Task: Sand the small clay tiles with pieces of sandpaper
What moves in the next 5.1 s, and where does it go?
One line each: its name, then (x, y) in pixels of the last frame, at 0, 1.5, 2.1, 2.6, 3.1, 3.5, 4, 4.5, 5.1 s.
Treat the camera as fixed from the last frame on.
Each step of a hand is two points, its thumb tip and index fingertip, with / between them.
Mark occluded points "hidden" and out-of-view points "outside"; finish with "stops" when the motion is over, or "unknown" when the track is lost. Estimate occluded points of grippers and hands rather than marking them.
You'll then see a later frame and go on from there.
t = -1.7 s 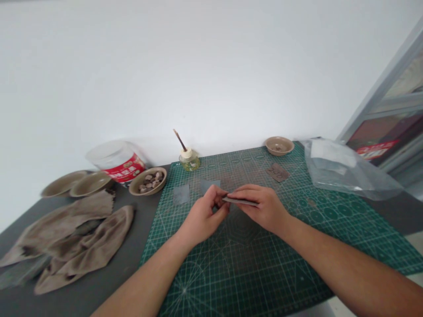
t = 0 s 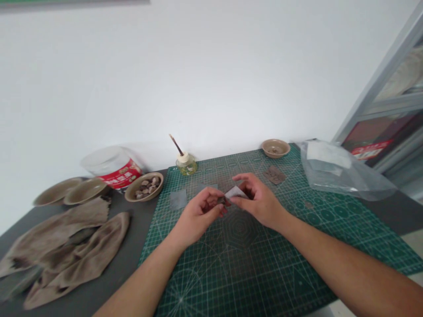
grey sandpaper piece with pale backing: (235, 194) (234, 196) (242, 192) (240, 204) (238, 204) (238, 206) (243, 206) (240, 199) (230, 204)
small brown clay tile: (222, 200) (227, 207) (223, 204) (224, 204) (222, 207) (223, 208) (225, 206) (211, 194) (217, 206)
left hand: (225, 206)/(224, 200) (231, 212)/(229, 208) (224, 205)/(225, 200) (226, 211)/(226, 202) (228, 214)/(228, 210) (228, 216)/(227, 212) (225, 211)/(223, 205) (213, 196)/(213, 191) (218, 211)/(219, 207)
right hand: (233, 200)/(232, 184) (232, 203)/(231, 201) (237, 191)/(240, 185) (231, 208)/(229, 205) (231, 211)/(226, 206) (231, 211)/(227, 208) (231, 213)/(229, 211) (233, 201)/(238, 186) (228, 212)/(231, 208)

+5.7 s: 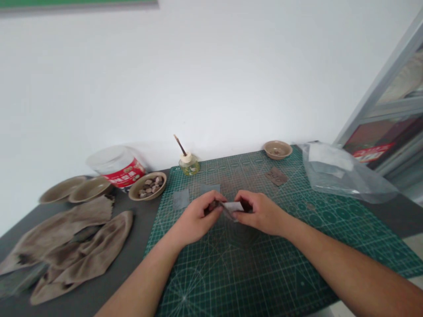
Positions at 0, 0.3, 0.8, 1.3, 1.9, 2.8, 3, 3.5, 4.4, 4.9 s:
grey sandpaper piece with pale backing: (232, 209) (228, 221) (232, 224) stops
small brown clay tile: (218, 203) (208, 192) (227, 213) (230, 218) (232, 216) (228, 209) (227, 209) (233, 209) (235, 213) (238, 216)
left hand: (219, 207)/(225, 206) (212, 194)/(210, 186) (231, 220)/(227, 215) (223, 225)/(231, 216) (221, 226)/(234, 209) (224, 226)/(230, 210) (225, 227)/(229, 213) (228, 229)/(232, 207) stops
right hand: (235, 218)/(237, 212) (234, 224)/(234, 209) (232, 215)/(228, 210) (235, 226)/(234, 224) (233, 226)/(231, 226) (235, 208)/(226, 201) (233, 216)/(228, 205) (235, 215)/(232, 211) (234, 224)/(233, 218) (236, 223)/(235, 219)

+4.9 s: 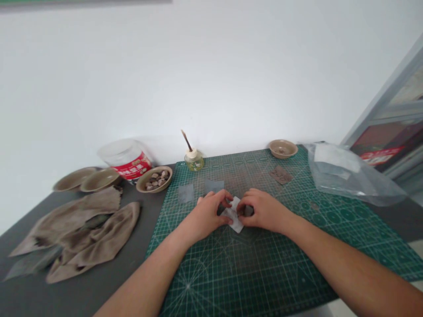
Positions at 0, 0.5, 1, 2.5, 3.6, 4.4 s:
small brown clay tile: (241, 211) (236, 208) (239, 205) (257, 177) (277, 160) (273, 166)
left hand: (230, 221)/(233, 203) (230, 221)/(233, 204) (230, 221)/(233, 204) (227, 223)/(242, 208) (224, 230)/(240, 211) unknown
right hand: (239, 219)/(238, 215) (238, 216)/(237, 213) (238, 215)/(238, 210) (256, 180)/(255, 175) (280, 159)/(276, 159) (275, 165)/(275, 162)

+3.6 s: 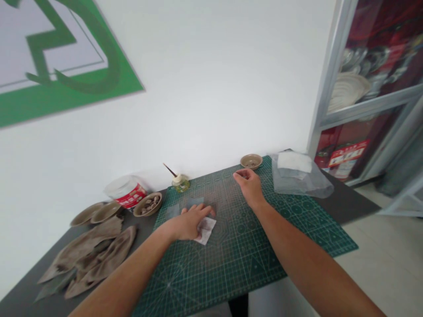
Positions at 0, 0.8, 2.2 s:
grey sandpaper piece with pale backing: (206, 230) hidden (219, 189)

